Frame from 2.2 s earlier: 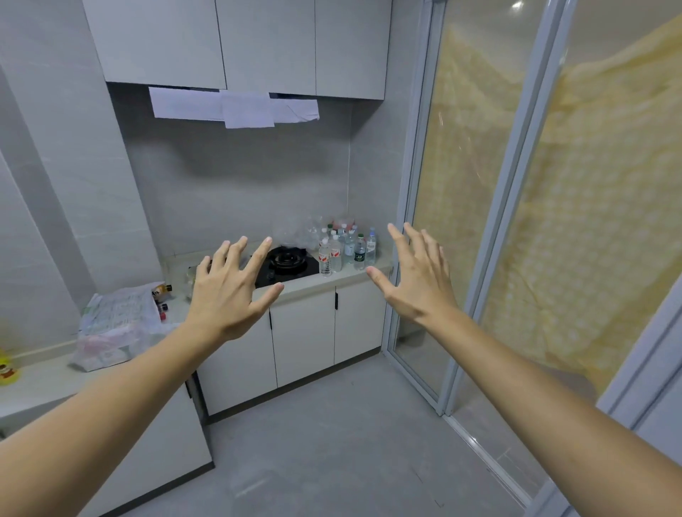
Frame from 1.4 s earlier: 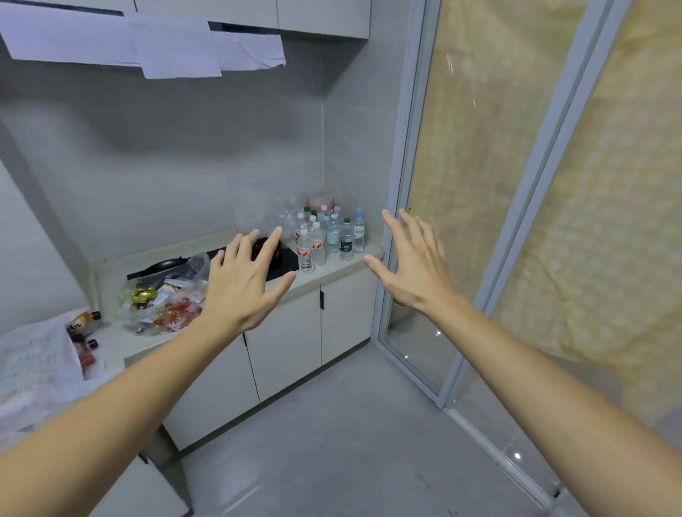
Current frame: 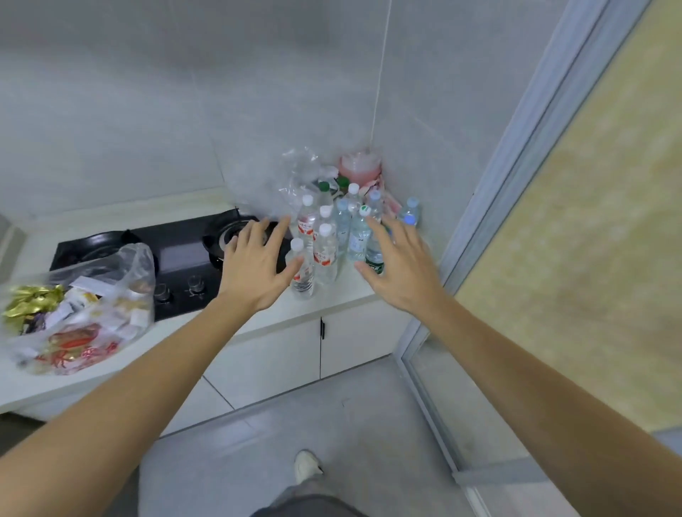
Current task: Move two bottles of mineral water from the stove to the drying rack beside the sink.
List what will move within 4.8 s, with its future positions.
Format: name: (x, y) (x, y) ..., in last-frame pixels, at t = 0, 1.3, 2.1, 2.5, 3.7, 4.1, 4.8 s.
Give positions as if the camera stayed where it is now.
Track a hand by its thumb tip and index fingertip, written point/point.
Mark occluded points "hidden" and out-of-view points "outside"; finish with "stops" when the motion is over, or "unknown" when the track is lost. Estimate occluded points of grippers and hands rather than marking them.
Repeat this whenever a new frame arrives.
clear water bottle with red label and white cap: (300, 272) (303, 269) (147, 293) outside hidden hidden hidden
clear water bottle with red label and white cap: (325, 256) (325, 257) (198, 253) outside hidden hidden hidden
left hand: (298, 254)/(284, 219) (305, 248)/(297, 243) (126, 244)/(89, 251) outside unknown
right hand: (359, 261)/(374, 219) (319, 234)/(319, 226) (175, 222)/(185, 214) outside unknown

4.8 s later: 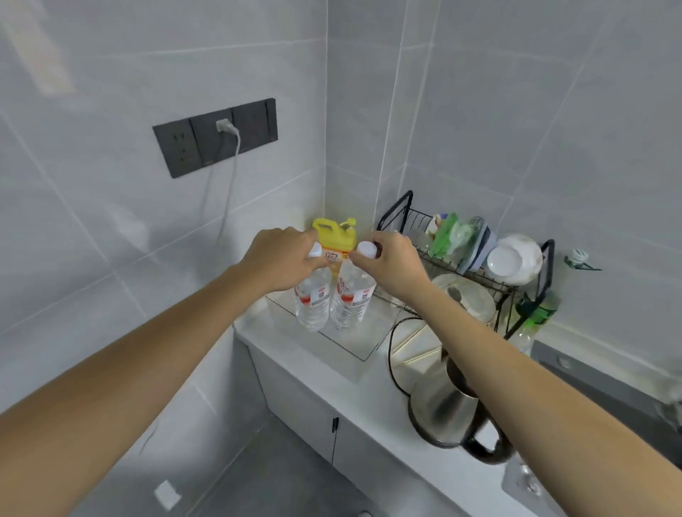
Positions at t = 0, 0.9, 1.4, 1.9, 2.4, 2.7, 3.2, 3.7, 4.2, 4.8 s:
clear water bottle with red label and white cap: (313, 293) (353, 281) (358, 278) stops
clear water bottle with red label and white cap: (354, 289) (378, 289) (379, 291) (379, 292) (382, 292) (384, 293) (384, 293) (382, 294) stops
left hand: (332, 256)/(309, 242) (371, 273)/(361, 264) (377, 272)/(368, 263) (358, 271)/(380, 273) (358, 269)/(370, 268) (364, 275)/(373, 269) (371, 275)/(376, 266) (374, 278)/(378, 267) (365, 277)/(372, 267) (371, 280)/(374, 269)
right hand: (352, 256)/(370, 264) (382, 275)/(391, 275) (383, 278)/(393, 276) (384, 279)/(398, 275) (385, 283)/(395, 275) (388, 285)/(398, 276) (387, 286)/(399, 277) (385, 285)/(398, 277) stops

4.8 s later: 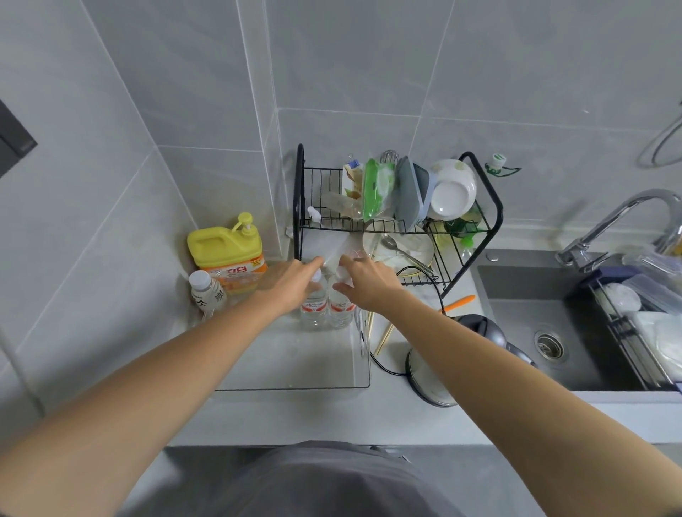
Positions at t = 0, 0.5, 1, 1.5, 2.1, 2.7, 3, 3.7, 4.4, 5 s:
left hand: (317, 286)/(315, 271) (384, 248)/(385, 212) outside outside unknown
right hand: (334, 284)/(345, 266) (402, 259)/(423, 236) outside outside unknown

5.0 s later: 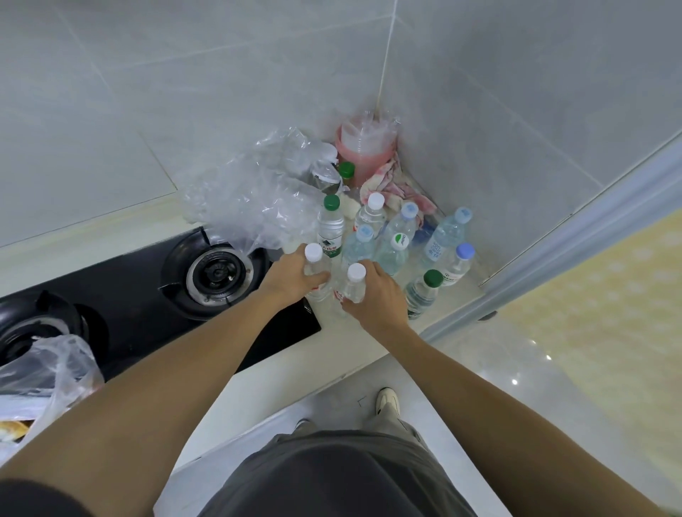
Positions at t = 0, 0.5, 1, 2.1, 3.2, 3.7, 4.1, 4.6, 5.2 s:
clear water bottle with red label and white cap: (315, 272) (325, 289) (317, 287) outside hidden hidden hidden hidden hidden
clear water bottle with red label and white cap: (353, 289) (362, 298) (359, 293) outside hidden hidden hidden hidden hidden
left hand: (329, 275)/(313, 259) (340, 306)/(330, 275) (331, 302)/(321, 275) outside unknown
right hand: (343, 303)/(358, 274) (358, 318)/(363, 279) (342, 312)/(357, 278) outside unknown

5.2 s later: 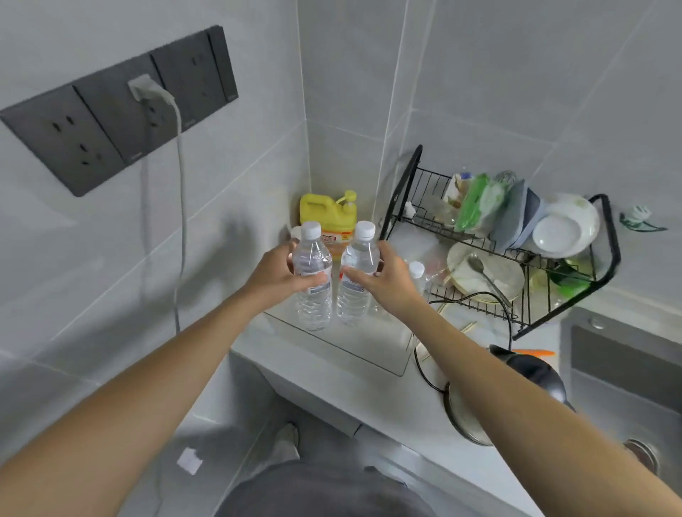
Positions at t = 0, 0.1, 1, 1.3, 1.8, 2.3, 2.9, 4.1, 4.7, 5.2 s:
clear water bottle with red label and white cap: (312, 277) (312, 267) (318, 258) (322, 252) (321, 257) (325, 255) (320, 254) (329, 252) stops
clear water bottle with red label and white cap: (358, 274) (357, 269) (346, 266) (345, 269) (348, 272) (350, 268) (348, 267) (355, 268) stops
left hand: (327, 278)/(315, 258) (329, 274)/(320, 252) (331, 279)/(332, 260) (334, 265)/(337, 245) (321, 254)/(335, 258) (322, 250)/(337, 245) (335, 250)/(334, 236) (338, 252)/(343, 243) (361, 261)/(382, 243) (361, 255)/(369, 249)
right hand: (343, 269)/(361, 250) (342, 265)/(362, 251) (348, 277)/(358, 257) (349, 261)/(358, 247) (350, 258)/(360, 248) (353, 252)/(361, 241) (361, 256)/(353, 245) (361, 260)/(364, 245) (381, 272)/(390, 254) (384, 269)/(395, 255)

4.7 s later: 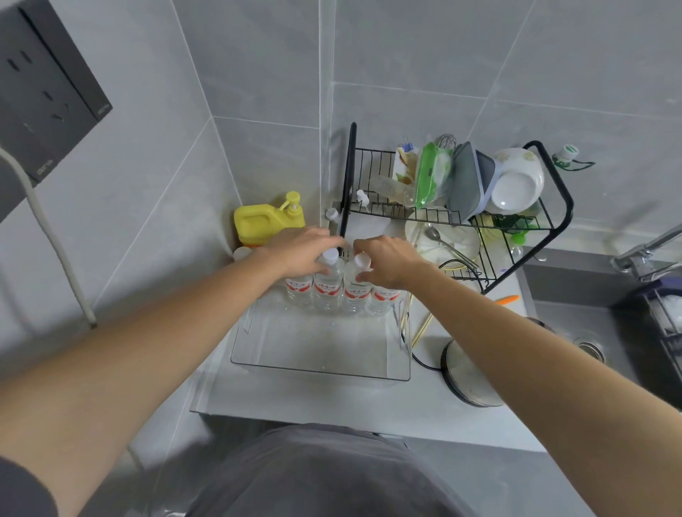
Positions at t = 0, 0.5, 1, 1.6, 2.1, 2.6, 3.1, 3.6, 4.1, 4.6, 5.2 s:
clear water bottle with red label and white cap: (357, 286) (362, 285) (358, 286) (383, 309) hidden hidden hidden hidden hidden hidden hidden
clear water bottle with red label and white cap: (328, 281) (331, 283) (330, 285) (353, 280) hidden hidden hidden hidden hidden hidden hidden
left hand: (332, 271)/(348, 245) (328, 264)/(335, 255) (341, 269)/(339, 251) (472, 257)/(475, 216) outside outside unknown
right hand: (356, 276)/(359, 254) (358, 273)/(365, 254) (356, 276)/(359, 253) (502, 292)/(529, 266) outside unknown

